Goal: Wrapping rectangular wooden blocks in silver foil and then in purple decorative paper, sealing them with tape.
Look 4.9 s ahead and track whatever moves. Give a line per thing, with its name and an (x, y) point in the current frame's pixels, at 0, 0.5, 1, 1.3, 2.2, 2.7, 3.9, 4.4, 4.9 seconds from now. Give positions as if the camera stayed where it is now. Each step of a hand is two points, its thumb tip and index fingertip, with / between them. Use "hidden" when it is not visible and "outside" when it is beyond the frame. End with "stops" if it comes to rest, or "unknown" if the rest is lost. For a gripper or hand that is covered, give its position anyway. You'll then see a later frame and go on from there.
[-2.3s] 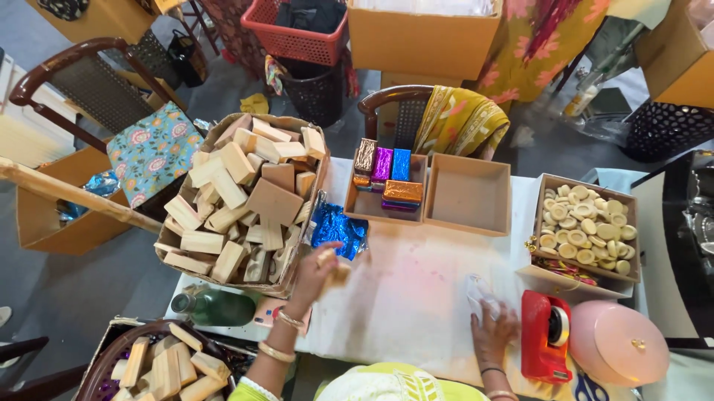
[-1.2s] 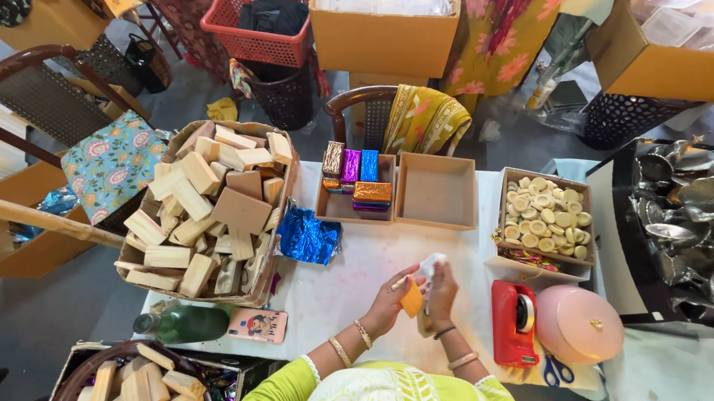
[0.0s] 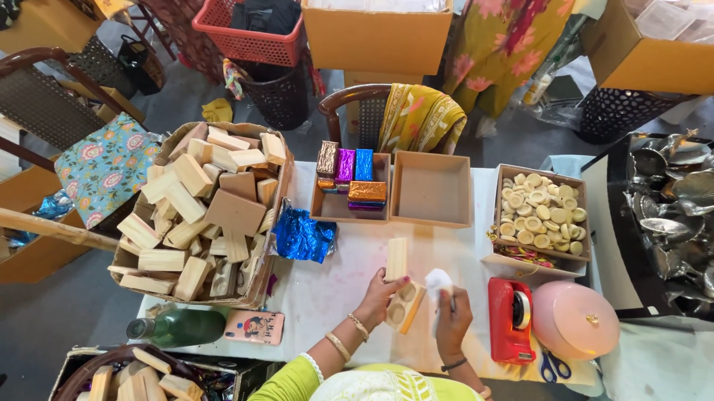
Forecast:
wooden block with swivel lid: (404, 303) (398, 302) (386, 294) (387, 295) (392, 314) (384, 296) (401, 289) stops
white wiping cloth: (438, 285) (409, 288) (390, 308) (387, 312) (409, 273) (444, 297) (446, 311) stops
left hand: (407, 279)/(397, 271) (402, 281)/(398, 275) (390, 276)/(383, 263) (393, 277)/(389, 272) (408, 284)/(407, 295) (396, 272)/(393, 278) (490, 235)/(495, 227) (497, 227)/(495, 220) (504, 229)/(497, 218)
right hand: (440, 291)/(439, 290) (403, 302)/(401, 289) (389, 331)/(384, 317) (387, 330)/(385, 320) (417, 266)/(410, 268) (452, 309)/(462, 297) (449, 330)/(457, 311) stops

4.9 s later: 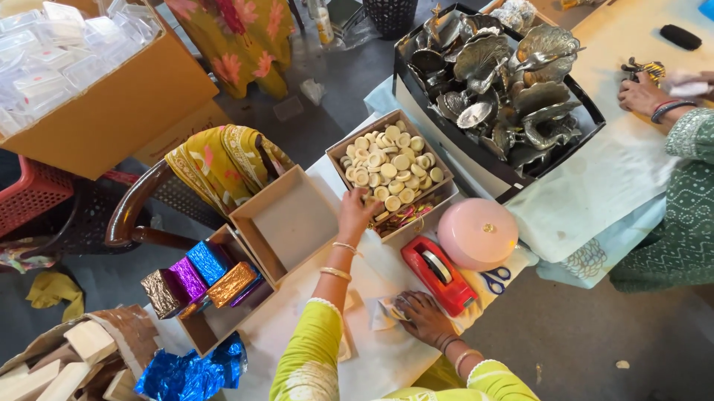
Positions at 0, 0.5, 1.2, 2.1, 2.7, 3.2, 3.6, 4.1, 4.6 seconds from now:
wooden block with swivel lid: (346, 331) (346, 331) (346, 331) (346, 331) (346, 331) (346, 331) (346, 331) (331, 317) (332, 321)
white wiping cloth: (385, 312) (385, 312) (345, 356) (355, 334) (340, 347) stops
small round wooden cap: (369, 200) (350, 211) (346, 344) (326, 318) stops
left hand: (378, 201)/(366, 195) (362, 203)/(353, 207) (351, 343)/(358, 335) (330, 313)/(322, 314) (327, 316)/(324, 315) (332, 335)/(332, 329) (329, 332)/(322, 330) (343, 341)/(322, 325) (338, 338)/(323, 324)
right hand: (401, 321)/(396, 300) (407, 316)/(399, 297) (373, 359)/(364, 343) (401, 320)/(396, 307) (401, 320)/(398, 307) (402, 319)/(398, 305) (402, 319)/(398, 305) (360, 308)/(354, 283) (340, 309)/(345, 301)

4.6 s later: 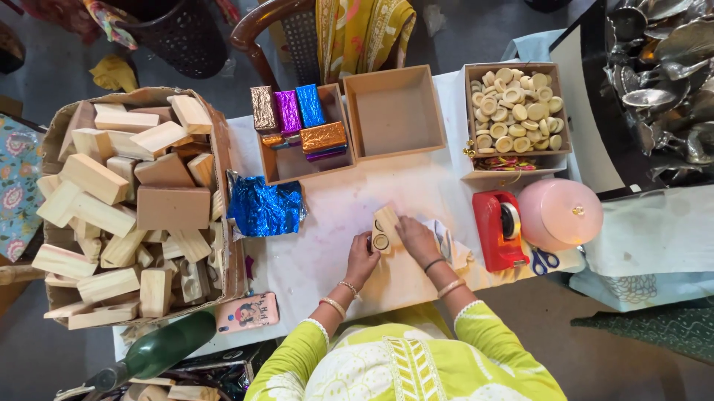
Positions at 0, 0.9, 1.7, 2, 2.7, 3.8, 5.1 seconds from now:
wooden block with swivel lid: (384, 232) (380, 214) (361, 215) stops
white wiping cloth: (448, 243) (438, 255) (409, 245) (413, 245) (419, 240) (423, 235) (442, 265)
left hand: (380, 250)/(372, 232) (376, 237)/(366, 209) (273, 361)/(265, 350) (241, 385)/(233, 377) (223, 380)/(221, 377) (233, 355)/(232, 356) (340, 246)/(340, 244)
right hand: (396, 226)/(401, 222) (420, 247)/(422, 237) (430, 246)/(426, 234) (432, 245)/(428, 236) (434, 244)/(430, 235) (431, 246)/(428, 236) (355, 292)/(356, 254)

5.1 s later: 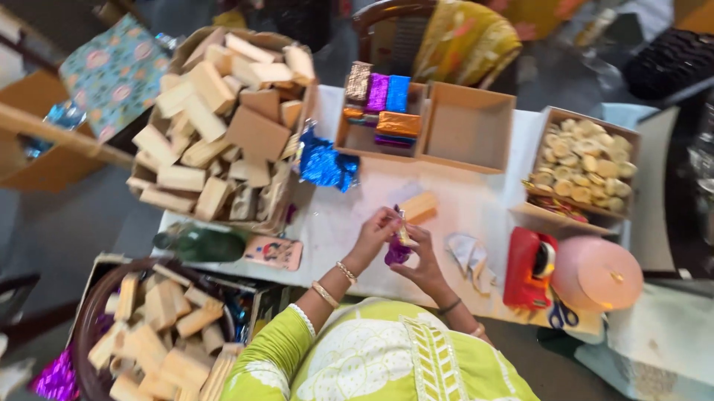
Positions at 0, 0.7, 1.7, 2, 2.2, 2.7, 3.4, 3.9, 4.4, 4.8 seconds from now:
purple and silver foil sheet: (399, 244) (441, 244) (437, 219) (418, 228) (416, 236) (419, 242) (424, 245) (423, 246) (423, 253) (424, 253)
left hand: (396, 220)/(395, 219) (429, 232)/(434, 217) (428, 251)/(428, 216) (412, 223)/(409, 218) (408, 220)/(407, 217) (417, 224)/(416, 215) (411, 221)/(413, 218) (420, 238)/(415, 218) (419, 236)/(424, 221) (413, 225)/(412, 220)
right hand: (395, 265)/(409, 231) (475, 235)/(472, 229) (454, 231)/(465, 221) (450, 226)/(441, 218) (435, 237)/(437, 231) (430, 234)/(429, 228) (453, 228)/(464, 214) (437, 230)/(436, 227) (434, 232)/(429, 231) (434, 232)/(431, 232)

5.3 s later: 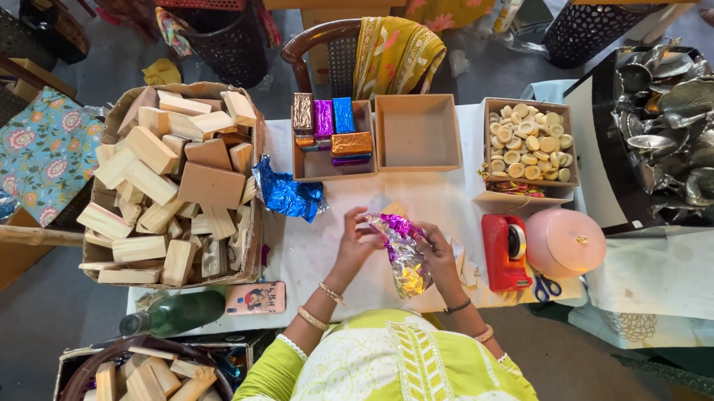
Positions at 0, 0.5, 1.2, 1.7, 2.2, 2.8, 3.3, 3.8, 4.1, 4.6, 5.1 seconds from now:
purple and silver foil sheet: (404, 253) (405, 258) (407, 256) (404, 245) (401, 244) (395, 253) (399, 262) (397, 272) (393, 279) (381, 287) (382, 279)
left hand: (382, 237)/(368, 213) (384, 249)/(395, 227) (402, 263)/(392, 214) (398, 251)/(382, 213) (380, 237)/(377, 226) (374, 237)/(373, 233) (372, 246)/(368, 234) (373, 262)/(363, 249) (369, 272)/(373, 263) (382, 309)/(385, 290) (390, 303)/(394, 278)
right hand: (418, 240)/(416, 224) (425, 235)/(427, 233) (434, 224)/(435, 223) (414, 236)/(423, 225) (427, 237)/(435, 221) (425, 235)/(418, 229) (430, 238)/(424, 233) (420, 251)/(417, 250) (420, 261)/(424, 251) (411, 271)/(408, 266) (406, 284)/(411, 273)

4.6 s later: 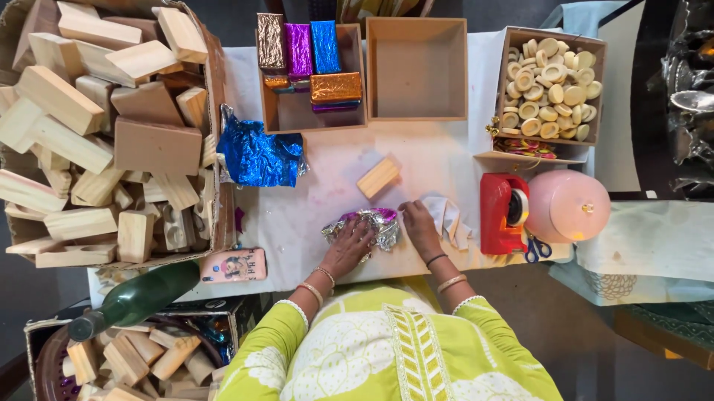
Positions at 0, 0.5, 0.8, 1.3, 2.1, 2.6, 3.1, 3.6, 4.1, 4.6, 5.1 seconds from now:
left hand: (369, 249)/(373, 231) (377, 244)/(383, 219) (380, 224)/(382, 216) (387, 225)/(385, 187) (366, 241)/(372, 230) (355, 217)/(349, 212) (348, 212)/(346, 210) (350, 220)/(341, 208) (350, 204)/(349, 204) (347, 215)/(341, 207) (348, 218)/(351, 202)
right hand: (402, 213)/(399, 208) (396, 226)/(402, 214) (404, 219)/(403, 209) (407, 213)/(413, 215) (374, 214)/(379, 200) (369, 223)/(367, 201) (368, 225)/(367, 198) (366, 226)/(365, 197) (366, 231)/(367, 197) (365, 232)/(368, 196) (362, 211)/(357, 197)

